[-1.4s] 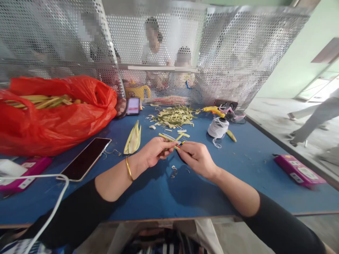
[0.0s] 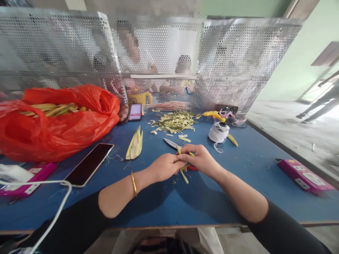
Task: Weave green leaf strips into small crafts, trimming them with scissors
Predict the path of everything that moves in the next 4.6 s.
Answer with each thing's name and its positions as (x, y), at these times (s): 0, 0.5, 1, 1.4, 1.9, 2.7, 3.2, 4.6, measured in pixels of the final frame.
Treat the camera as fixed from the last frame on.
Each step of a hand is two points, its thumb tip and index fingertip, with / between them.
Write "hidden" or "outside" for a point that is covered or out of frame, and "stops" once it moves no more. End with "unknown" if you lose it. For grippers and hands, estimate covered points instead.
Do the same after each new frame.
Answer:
woven leaf-strip cross: (181, 158) (184, 160) (179, 151) (179, 156) (179, 153) (172, 138) (174, 140) (178, 150)
left hand: (187, 161)/(186, 173) (187, 168)/(182, 178) (182, 146)/(184, 157) (186, 152)/(187, 159) (184, 148)/(185, 153) (178, 140)/(176, 138) (168, 138)/(176, 137) (183, 146)/(183, 155)
right hand: (177, 155)/(181, 160) (181, 152)/(184, 160) (190, 136)/(190, 134) (182, 146)/(185, 153) (186, 139)/(185, 145) (172, 149)/(177, 160) (176, 146)/(179, 158) (181, 136)/(184, 143)

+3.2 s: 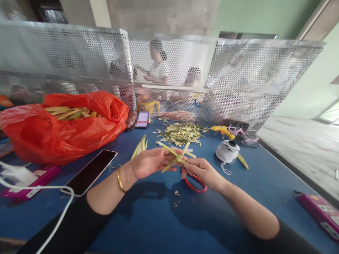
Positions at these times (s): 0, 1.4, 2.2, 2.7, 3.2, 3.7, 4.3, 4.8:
woven leaf-strip cross: (179, 158) (183, 169) (178, 159) (180, 154) (183, 160) (182, 161) (182, 161) (179, 163)
left hand: (174, 157)/(182, 155) (189, 165)/(187, 174) (180, 154)/(181, 159) (176, 155)/(175, 157) (180, 161)/(182, 163) (182, 166)/(179, 159) (185, 163)/(180, 160) (186, 164)/(182, 168)
right hand: (181, 164)/(183, 178) (188, 154)/(190, 161) (185, 161)/(186, 165) (193, 146)/(194, 150) (182, 160)/(185, 159) (185, 164)/(185, 165) (183, 162)/(185, 159) (180, 166)/(182, 173)

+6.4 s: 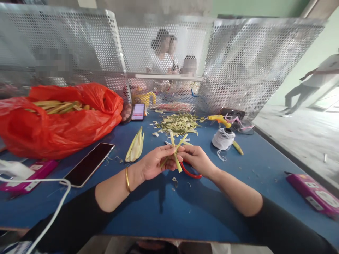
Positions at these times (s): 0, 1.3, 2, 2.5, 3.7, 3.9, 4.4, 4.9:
woven leaf-strip cross: (175, 152) (170, 147) (173, 151) (178, 148) (174, 160) (175, 160) (177, 161) (172, 150)
left hand: (179, 150)/(181, 151) (170, 144)/(174, 145) (180, 151)/(177, 154) (163, 130)/(180, 147) (176, 154)/(179, 161) (180, 155)/(180, 162) (181, 155)/(182, 162) (173, 146)/(175, 146)
right hand: (175, 153)/(180, 160) (178, 153)/(174, 150) (181, 149)/(179, 154) (186, 144)/(182, 147) (179, 154)/(177, 159) (181, 151)/(180, 156) (187, 141)/(186, 144) (174, 154)/(180, 160)

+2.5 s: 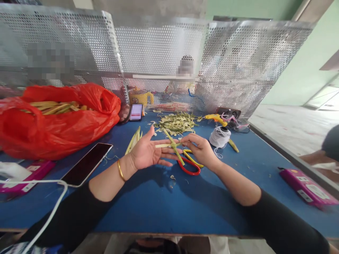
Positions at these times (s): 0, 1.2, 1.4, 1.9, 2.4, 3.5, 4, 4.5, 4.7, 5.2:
woven leaf-strip cross: (174, 145) (171, 157) (171, 157) (173, 158) (168, 147) (170, 147) (169, 152) (173, 154) stops
wide green husk leaf: (233, 145) (233, 145) (233, 145) (233, 145) (233, 145) (233, 145) (233, 145) (233, 145) (235, 141) (242, 128)
left hand: (160, 128)/(177, 145) (173, 152)/(176, 159) (177, 153)/(178, 160) (178, 153)/(179, 160) (170, 145)/(173, 144) (184, 190)/(199, 190) unknown
right hand: (183, 142)/(179, 145) (176, 152)/(175, 157) (178, 149)/(177, 154) (184, 140)/(184, 142) (172, 152)/(177, 158) (179, 152)/(175, 153) (178, 153)/(174, 155) (189, 139)/(186, 142) (229, 123)/(226, 122) (237, 131)/(234, 135)

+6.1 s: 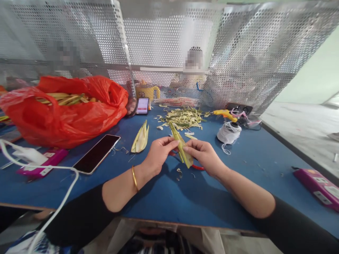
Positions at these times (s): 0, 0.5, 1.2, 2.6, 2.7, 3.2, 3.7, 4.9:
wide green husk leaf: (181, 147) (178, 143) (181, 139) (183, 143) (183, 143) (180, 141) (181, 141) (180, 138)
left hand: (182, 142)/(180, 144) (192, 152)/(186, 150) (185, 148)/(181, 146) (181, 145)/(180, 151) (181, 147)/(180, 151) (179, 146)/(179, 150) (180, 147)/(181, 151) (179, 145)/(177, 150)
right hand: (180, 148)/(185, 153) (180, 153)/(185, 157) (180, 150)/(185, 150) (179, 153)/(183, 151) (179, 154)/(183, 152) (176, 156)/(182, 154) (179, 153)/(183, 156) (176, 161)/(178, 158)

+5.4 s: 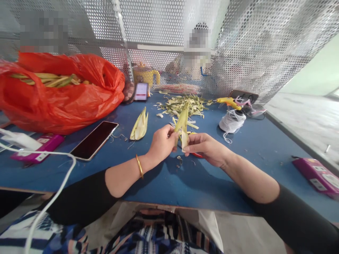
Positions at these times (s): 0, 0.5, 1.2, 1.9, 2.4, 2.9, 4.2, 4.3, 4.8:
wide green husk leaf: (183, 127) (191, 132) (191, 145) (208, 114) (284, 94) (267, 94) (174, 131) (174, 131) (170, 127)
narrow green husk strip: hidden (182, 140) (181, 148) (184, 139) (261, 115) (243, 135) stops
left hand: (179, 133)/(178, 137) (184, 138)/(182, 143) (184, 135)/(183, 140) (188, 136)/(186, 141) (172, 122)/(170, 123) (170, 125)/(170, 128) (187, 135)/(183, 138) (189, 138)/(185, 139) (181, 131)/(180, 132)
right hand: (182, 150)/(182, 149) (185, 133)/(188, 138) (184, 143)/(185, 145) (202, 121)/(202, 124) (266, 104)/(267, 107) (253, 99)/(249, 110) (183, 140)/(189, 150) (182, 141)/(187, 149) (184, 137)/(187, 139)

